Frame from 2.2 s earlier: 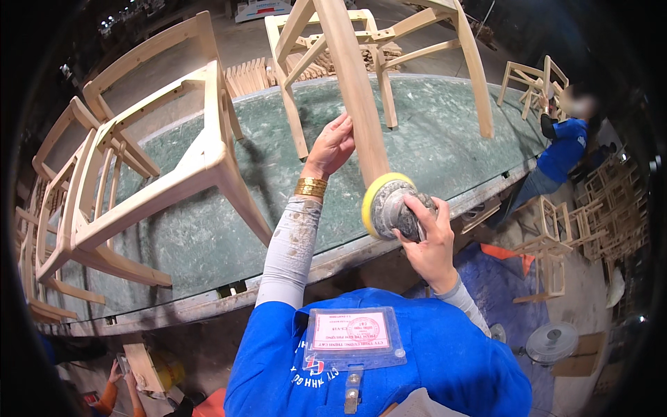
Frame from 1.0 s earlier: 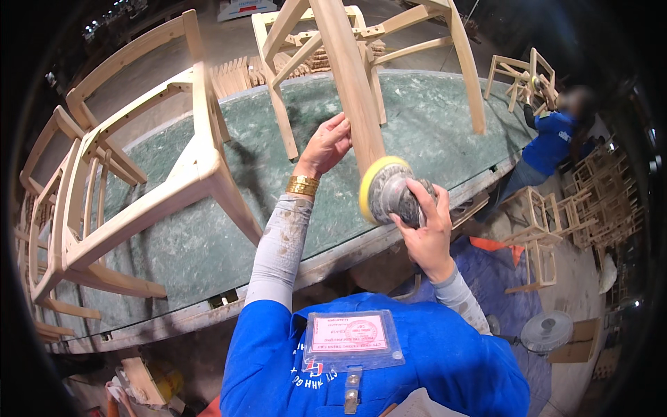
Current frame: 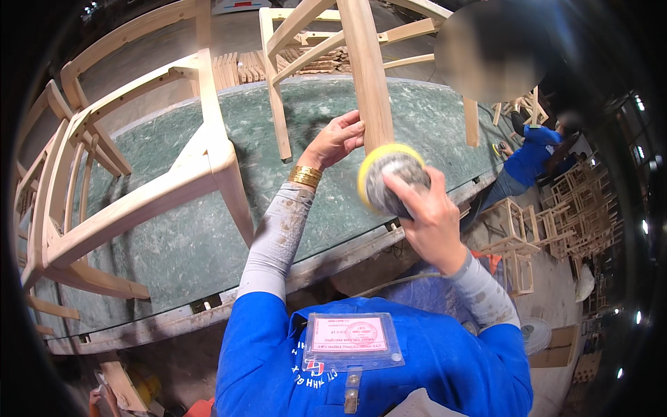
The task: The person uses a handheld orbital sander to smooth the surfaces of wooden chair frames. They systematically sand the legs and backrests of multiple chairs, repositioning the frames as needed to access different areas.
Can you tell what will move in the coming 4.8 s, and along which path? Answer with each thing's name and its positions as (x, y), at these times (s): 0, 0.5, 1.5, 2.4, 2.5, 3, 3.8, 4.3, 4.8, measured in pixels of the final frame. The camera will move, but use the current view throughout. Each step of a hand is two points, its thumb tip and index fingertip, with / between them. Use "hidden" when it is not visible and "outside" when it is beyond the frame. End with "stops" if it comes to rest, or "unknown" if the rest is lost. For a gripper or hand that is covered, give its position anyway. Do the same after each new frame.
orbital sander with yellow pad: (393, 180) (411, 205) (452, 205) (397, 79) (398, 103) (409, 97) (416, 94) outside (453, 163)
wooden chair frame: (363, 54) (363, 55) (355, 51) (377, 59) (377, 57) (381, 56) (386, 55) (379, 68) (370, 69)
left hand: (362, 123)/(375, 110) (361, 116)/(374, 106) (378, 147)/(385, 128) (369, 178)/(386, 179) (368, 182)/(384, 180) (366, 185)/(382, 187) (369, 192)/(382, 189) (380, 195)/(392, 193) (375, 193)/(389, 193)
right hand: (410, 212)/(389, 179) (416, 225)/(431, 192) (454, 220)/(474, 184) (405, 104)/(423, 51) (405, 126)/(422, 75) (416, 119)/(435, 69) (426, 118)/(436, 68) (438, 6)/outside (456, 176)/(471, 131)

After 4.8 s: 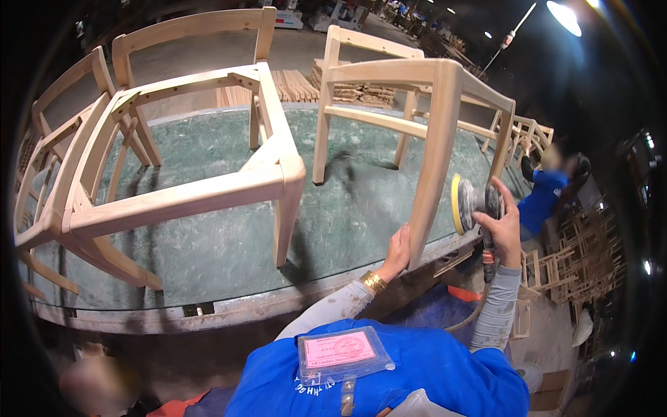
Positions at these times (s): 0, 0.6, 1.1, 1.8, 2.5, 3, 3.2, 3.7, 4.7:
orbital sander with yellow pad: (475, 204) (331, 232) (354, 232) (354, 232) (354, 232) (354, 232) (354, 232) (354, 232) (373, 224)
wooden chair frame: (417, 115) (551, 138) (493, 124) (490, 129) (545, 119) stops
wooden chair frame: (188, 146) (188, 146) (188, 146) (188, 146) (188, 146) (192, 145) (214, 158) (233, 154) (261, 81)
left hand: (404, 224)/(414, 227) (408, 239)/(394, 221) (393, 258)/(375, 244) (445, 201)/(433, 186) (313, 279)/(298, 277) (321, 217)/(305, 207) (340, 251)/(326, 232) (330, 283)/(305, 275) (174, 57)/(182, 76)
right hand: (477, 216)/(493, 178) (338, 231)/(339, 215) (493, 180)/(507, 177) (508, 181)/(513, 179) (486, 176)/(492, 174) (372, 129)/(353, 126) (360, 92)/(343, 93) (354, 97)/(346, 87) (365, 225)/(374, 211)

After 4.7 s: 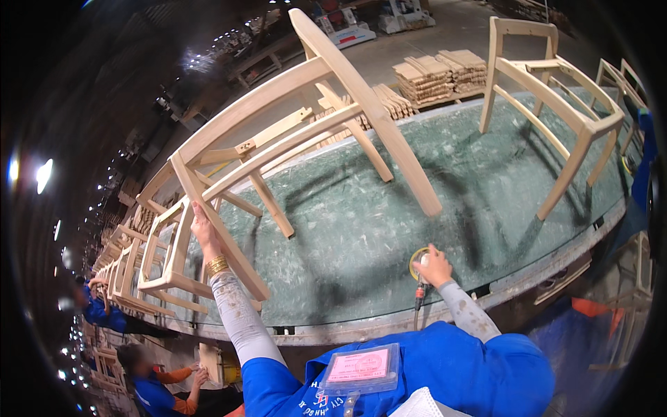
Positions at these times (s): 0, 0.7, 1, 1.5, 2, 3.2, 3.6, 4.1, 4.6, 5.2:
orbital sander with yellow pad: (423, 265) (423, 266) (423, 271) (356, 81) (299, 136) (270, 140) (276, 137) (238, 133) (189, 174) (225, 134)
wooden chair frame: (302, 146) (302, 141) (306, 143) (308, 150) (306, 156) (306, 164) (308, 164) (308, 164) (312, 157) (310, 158)
left hand: (192, 202)/(208, 203) (194, 194)/(211, 199) (197, 202)/(212, 206) (204, 222)/(222, 230) (207, 224)/(224, 232) (213, 233)/(227, 241) (213, 235)/(228, 240) (216, 233)/(229, 233) (216, 227)/(229, 228) (216, 227)/(229, 230)
right hand: (419, 265)/(431, 247) (429, 273)/(427, 246) (429, 275)/(430, 246) (381, 80)/(386, 35) (332, 141)/(311, 102) (324, 138)/(296, 100) (330, 133)/(306, 93) (291, 124)/(259, 87) (215, 171)/(183, 159) (270, 123)/(240, 94)

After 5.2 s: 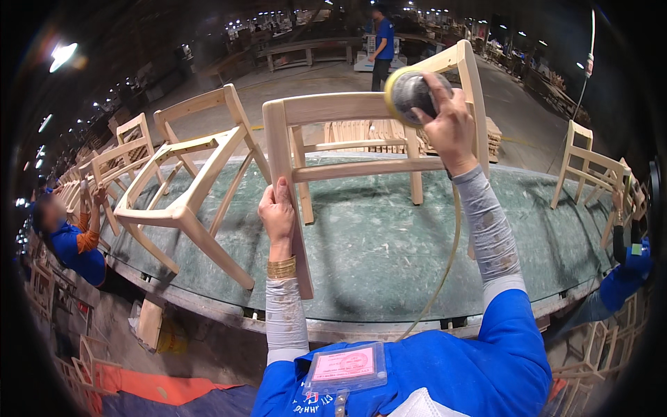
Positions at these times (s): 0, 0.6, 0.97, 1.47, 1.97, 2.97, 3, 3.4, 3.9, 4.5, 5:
orbital sander with yellow pad: (415, 96) (315, 77) (313, 95) (332, 104) (351, 89) (371, 62) (374, 60) (363, 65) (412, 69) (431, 75) (422, 73)
wooden chair frame: (373, 154) (370, 153) (365, 150) (367, 153) (367, 149) (361, 140) (361, 139) (359, 138) (361, 137) (366, 144) (368, 142)
left hand: (282, 179)/(287, 188) (284, 175)/(288, 182) (285, 171)/(290, 180) (289, 170)/(291, 181) (286, 170)/(288, 177) (281, 162)/(286, 175) (282, 161)/(287, 175) (277, 165)/(285, 179) (279, 160)/(287, 175) (273, 166)/(283, 181) (274, 166)/(285, 180)
right hand: (416, 109)/(422, 73) (328, 90)/(304, 55) (328, 106)/(302, 74) (347, 119)/(323, 83) (357, 104)/(349, 64) (371, 72)/(368, 35) (373, 70)/(372, 33) (366, 74)/(362, 39) (413, 73)/(420, 41) (427, 82)/(439, 52) (418, 80)/(430, 46)

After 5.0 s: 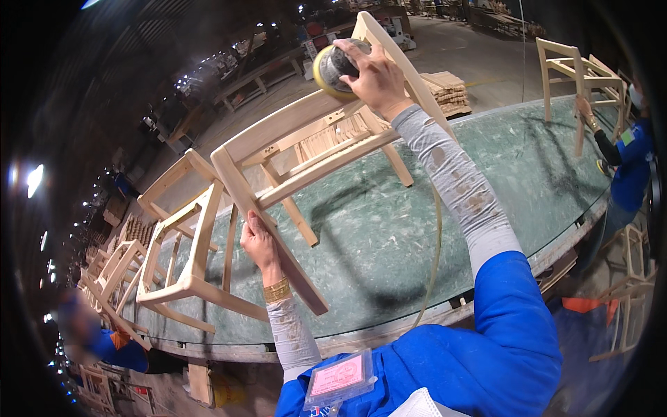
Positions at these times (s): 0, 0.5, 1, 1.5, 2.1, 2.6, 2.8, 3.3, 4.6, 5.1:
orbital sander with yellow pad: (342, 69) (318, 78) (325, 81) (361, 70) (358, 76) (339, 42) (356, 34) (354, 104) (322, 120) (272, 106)
wooden chair frame: (325, 154) (325, 153) (324, 154) (335, 156) (333, 156) (329, 161) (336, 161) (327, 179) (321, 176) (323, 173)
left hand: (249, 213)/(265, 220) (249, 213)/(264, 224) (246, 217)/(262, 225) (245, 221)/(260, 231) (245, 221)/(260, 231) (243, 235)/(258, 245) (269, 234)/(259, 231) (241, 244)/(236, 234) (244, 242)/(237, 233) (248, 237)/(240, 227)
right hand: (342, 77)/(336, 40) (319, 89)/(307, 55) (330, 95)/(317, 59) (375, 78)/(356, 51) (378, 81)/(349, 64) (364, 50)/(342, 12) (381, 37)/outside (377, 106)/(349, 116) (351, 116)/(322, 137) (292, 103)/(252, 118)

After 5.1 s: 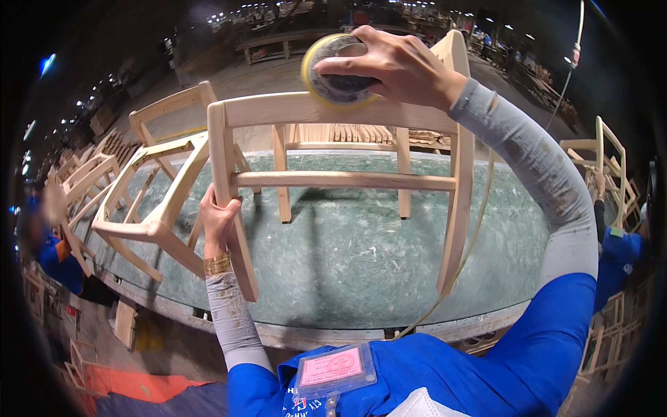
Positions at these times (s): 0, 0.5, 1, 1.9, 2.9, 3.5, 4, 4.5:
orbital sander with yellow pad: (340, 71) (347, 24) (274, 88) (252, 102) (226, 55) (463, 307) (466, 312) (455, 314)
wooden chair frame: (342, 162) (336, 163) (336, 151) (317, 155) (310, 155) (352, 149) (334, 145) (333, 148)
left hand: (236, 199)/(232, 184) (246, 195)/(239, 182) (240, 192)/(235, 180) (259, 221)/(257, 210) (260, 223)/(255, 213) (241, 213)/(243, 210) (215, 195)/(229, 206) (216, 186)/(230, 198)
right hand: (358, 79)/(316, 73) (363, 36)/outside (278, 99)/(247, 69) (270, 116)/(247, 71) (241, 63)/(214, 31) (458, 313)/(497, 300) (463, 320)/(490, 307) (450, 320)/(478, 304)

